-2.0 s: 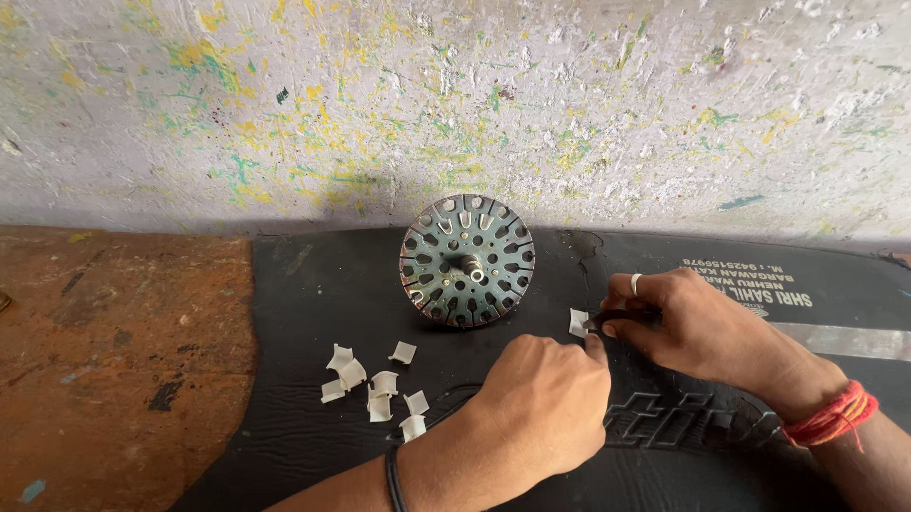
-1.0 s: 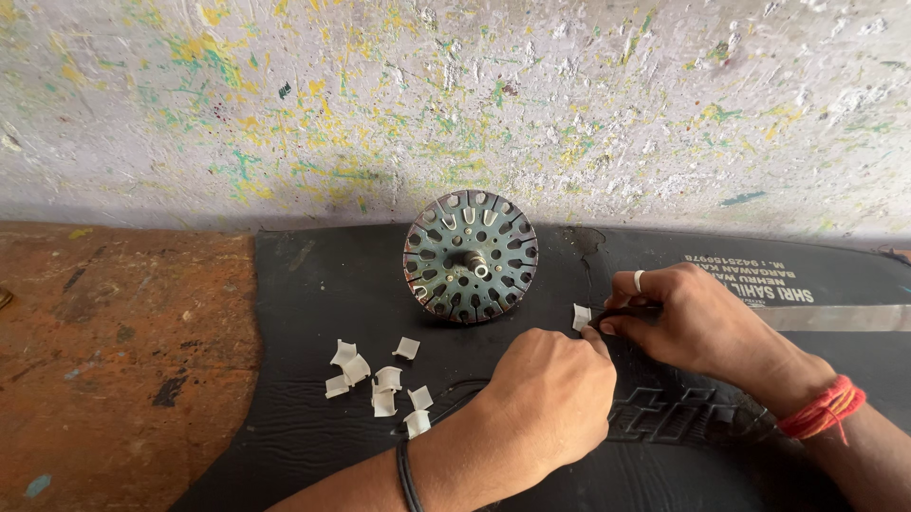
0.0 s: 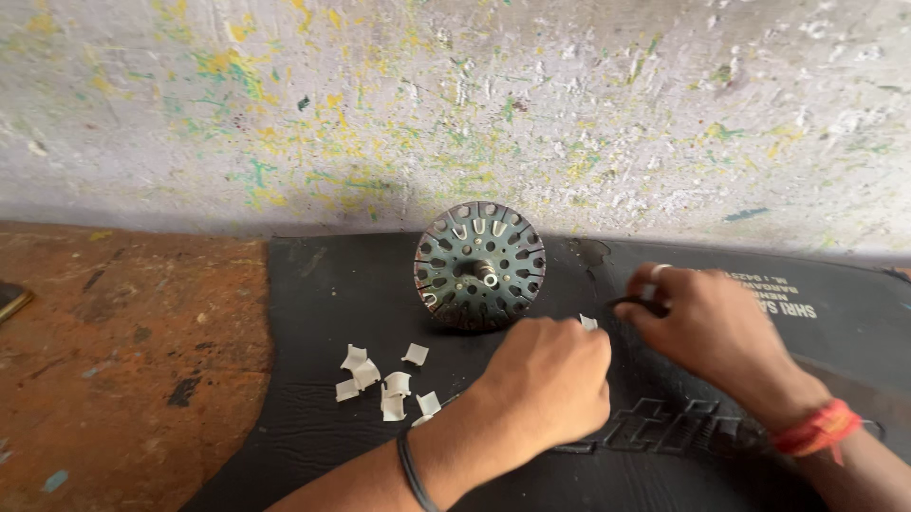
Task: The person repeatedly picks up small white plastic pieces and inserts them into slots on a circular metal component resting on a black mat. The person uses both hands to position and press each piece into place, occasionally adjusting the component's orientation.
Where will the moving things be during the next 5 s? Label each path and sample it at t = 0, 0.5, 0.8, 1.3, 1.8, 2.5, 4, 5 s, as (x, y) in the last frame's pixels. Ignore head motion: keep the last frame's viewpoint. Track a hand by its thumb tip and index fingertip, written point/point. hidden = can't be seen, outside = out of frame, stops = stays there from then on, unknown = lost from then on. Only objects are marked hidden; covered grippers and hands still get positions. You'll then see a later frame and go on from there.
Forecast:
long flat steel blade: (809, 374) (759, 366) (759, 366) (759, 366) (759, 366) (759, 366) (840, 314) (816, 325)
left hand: (588, 381)/(576, 370) (597, 343)/(567, 331) (583, 336)/(568, 329) (565, 326)/(582, 306) (574, 323)/(572, 319) (585, 325)/(579, 314) (568, 340)/(572, 324) (569, 341)/(568, 327)
right hand: (619, 309)/(637, 294) (640, 306)/(632, 289) (633, 285)/(629, 278) (631, 291)/(627, 290) (589, 338)/(597, 325) (612, 312)/(615, 288) (623, 325)/(591, 307) (626, 328)/(596, 312)

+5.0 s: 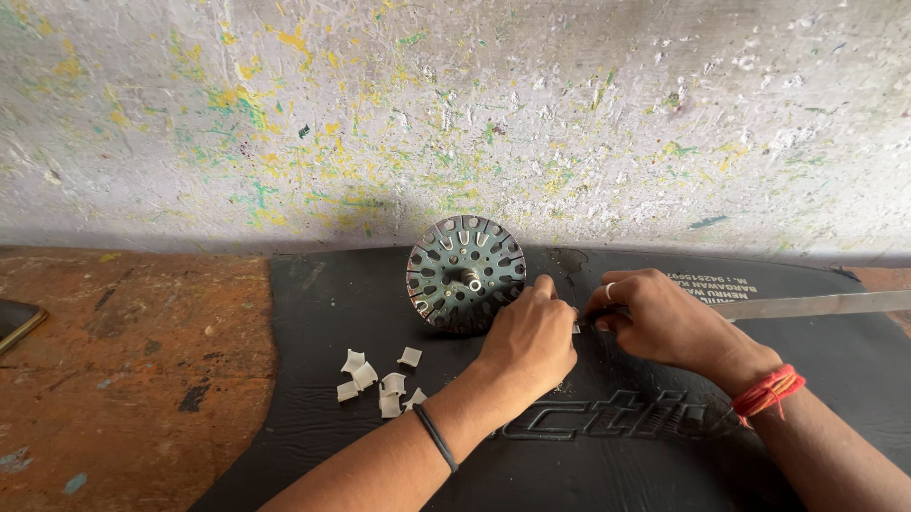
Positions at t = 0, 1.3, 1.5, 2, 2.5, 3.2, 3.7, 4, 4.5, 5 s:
long flat steel blade: (769, 307) (760, 327) (771, 310) (768, 314) (775, 325) (753, 359) stops
small white plastic piece: (575, 327) (570, 317) (570, 317) (569, 316) (570, 319) (567, 329) (581, 321) (561, 296) (528, 257) (525, 246)
left hand: (559, 340)/(558, 327) (560, 344)/(562, 342) (565, 360)/(567, 351) (563, 367)/(557, 362) (563, 370)/(559, 360) (556, 270)/(570, 259) (456, 219)/(451, 230) (477, 235)/(474, 243) (464, 211)/(470, 196) (523, 233)/(529, 222)
right hand: (611, 325)/(582, 311) (596, 319)/(585, 302) (592, 322)/(578, 304) (595, 320)/(579, 307) (595, 315)/(584, 302) (600, 330)/(573, 296) (574, 332)/(558, 312) (563, 274)/(555, 256) (536, 255)/(533, 239) (535, 263)/(529, 240)

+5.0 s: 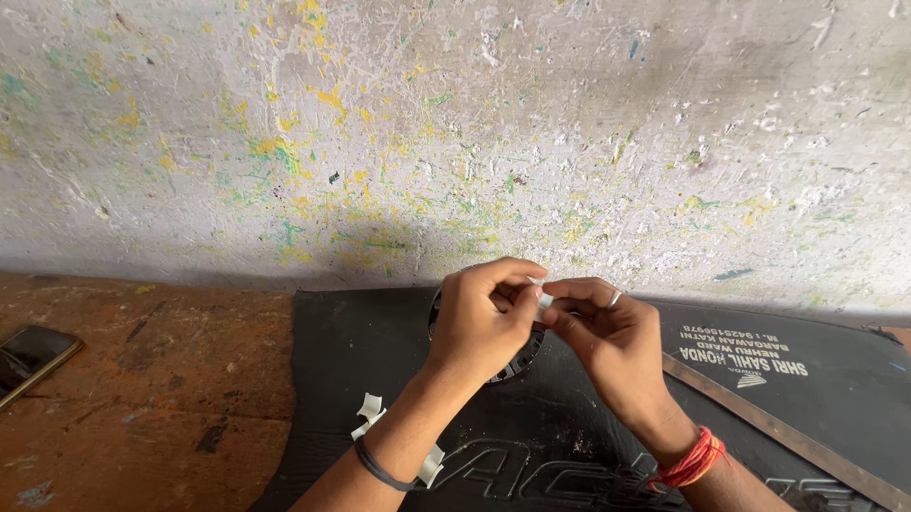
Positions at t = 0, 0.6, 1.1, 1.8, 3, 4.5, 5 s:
round slotted metal stator: (490, 327) (492, 325) (466, 327) (515, 328) (511, 331) (519, 335) (518, 327)
left hand: (540, 285)/(546, 274) (496, 269)/(498, 257) (480, 276)/(476, 276) (527, 272)/(532, 292) (529, 298)/(514, 290) (518, 301)/(531, 297) (510, 288)/(531, 276)

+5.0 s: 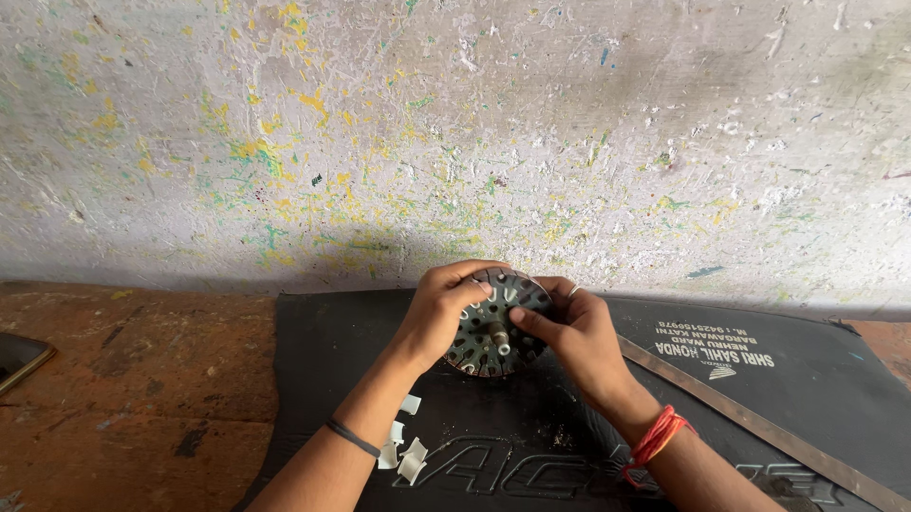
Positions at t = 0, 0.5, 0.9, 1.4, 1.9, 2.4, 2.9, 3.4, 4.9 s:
long flat steel blade: (752, 421) (752, 421) (752, 421) (752, 421) (752, 421) (752, 421) (752, 421) (752, 421) (810, 460)
small white plastic piece: (410, 404) (410, 404) (410, 404) (410, 404) (410, 404) (402, 412) (561, 272) hidden (590, 369)
left hand: (487, 287)/(507, 275) (493, 286)/(486, 269) (493, 288)/(488, 276) (492, 292)/(481, 264) (487, 291)/(482, 274) (481, 278)/(475, 271) (522, 299)/(515, 272) (601, 399)/(599, 388) (582, 413)/(582, 355)
right hand: (516, 315)/(516, 293) (505, 339)/(517, 273) (507, 341)/(519, 273) (504, 342)/(518, 275) (540, 305)/(546, 273) (405, 433)/(397, 411) (572, 285)/(567, 281) (581, 349)/(571, 346) (630, 352)/(634, 347)

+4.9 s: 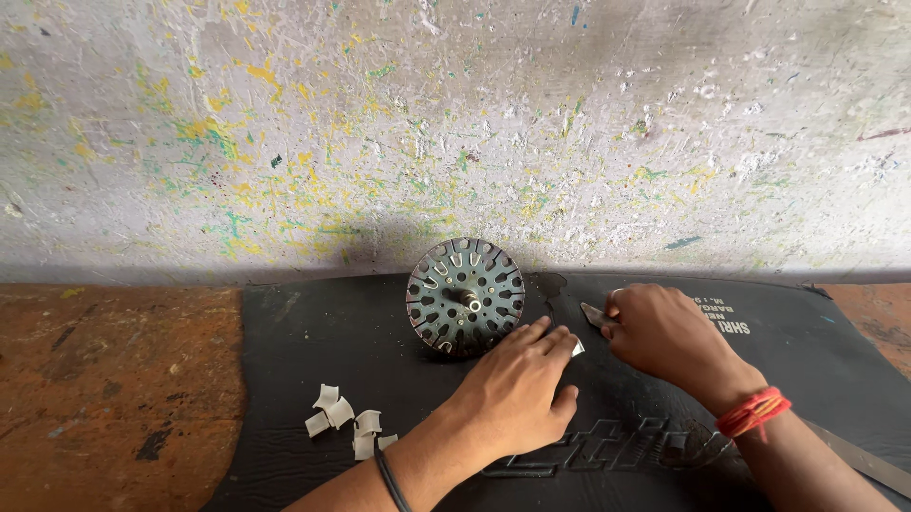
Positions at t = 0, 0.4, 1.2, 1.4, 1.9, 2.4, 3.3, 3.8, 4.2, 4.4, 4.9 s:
long flat steel blade: (794, 424) (773, 386) (752, 321) (754, 314) (751, 315) (752, 311) (758, 348) (751, 368) (767, 370) (762, 357) (757, 355)
left hand: (568, 391)/(566, 334) (582, 393)/(561, 330) (586, 402)/(569, 331) (586, 403)/(568, 336) (585, 405)/(572, 337) (584, 402)/(570, 333) (595, 397)/(573, 337) (575, 372)/(567, 349) (570, 376)/(556, 373) (569, 383)/(568, 363) (567, 398)/(558, 375)
right hand: (613, 329)/(617, 323) (610, 301)/(612, 288) (607, 329)/(598, 315) (602, 335)/(591, 321) (597, 338)/(590, 323) (605, 345)/(606, 331) (597, 332)/(597, 311) (599, 341)/(602, 324) (599, 340)/(601, 322) (593, 349)/(592, 322) (587, 350)/(583, 330)

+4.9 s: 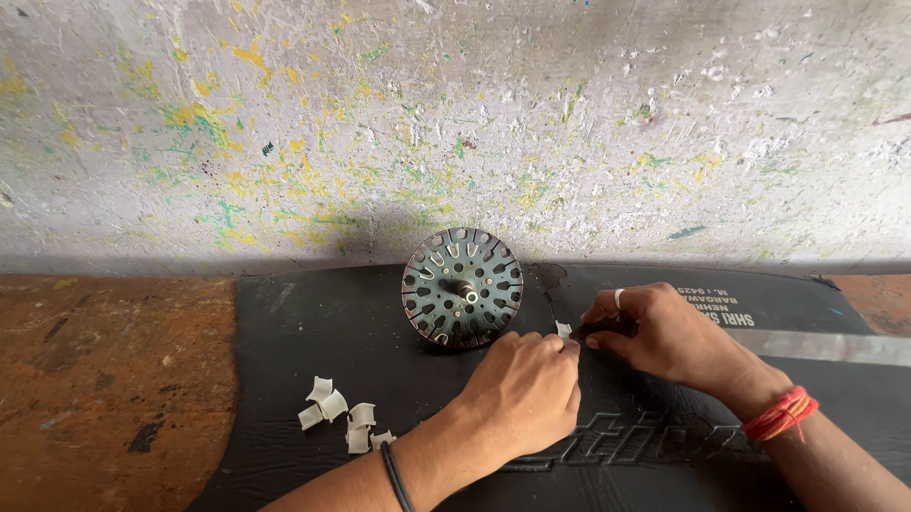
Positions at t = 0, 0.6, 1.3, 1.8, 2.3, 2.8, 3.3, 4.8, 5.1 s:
long flat steel blade: (769, 343) (758, 337) (754, 323) (754, 327) (765, 349) (767, 357) stops
small white plastic piece: (564, 330) (562, 333) (560, 335) (558, 335) (567, 333) (586, 336) (585, 343) hidden hidden
left hand: (568, 388)/(559, 365) (567, 391)/(551, 379) (568, 390)/(552, 378) (565, 393)/(552, 373) (574, 380)/(558, 364) (583, 371)/(577, 356) (575, 353)/(569, 349) (570, 349)/(565, 352) (570, 356)/(574, 345)
right hand: (589, 339)/(585, 320) (589, 342)/(584, 325) (589, 337)/(584, 319) (588, 326)/(587, 315) (599, 318)/(598, 299) (597, 313)/(602, 291) (600, 302)/(601, 282) (594, 313)/(592, 290) (600, 318)/(596, 294)

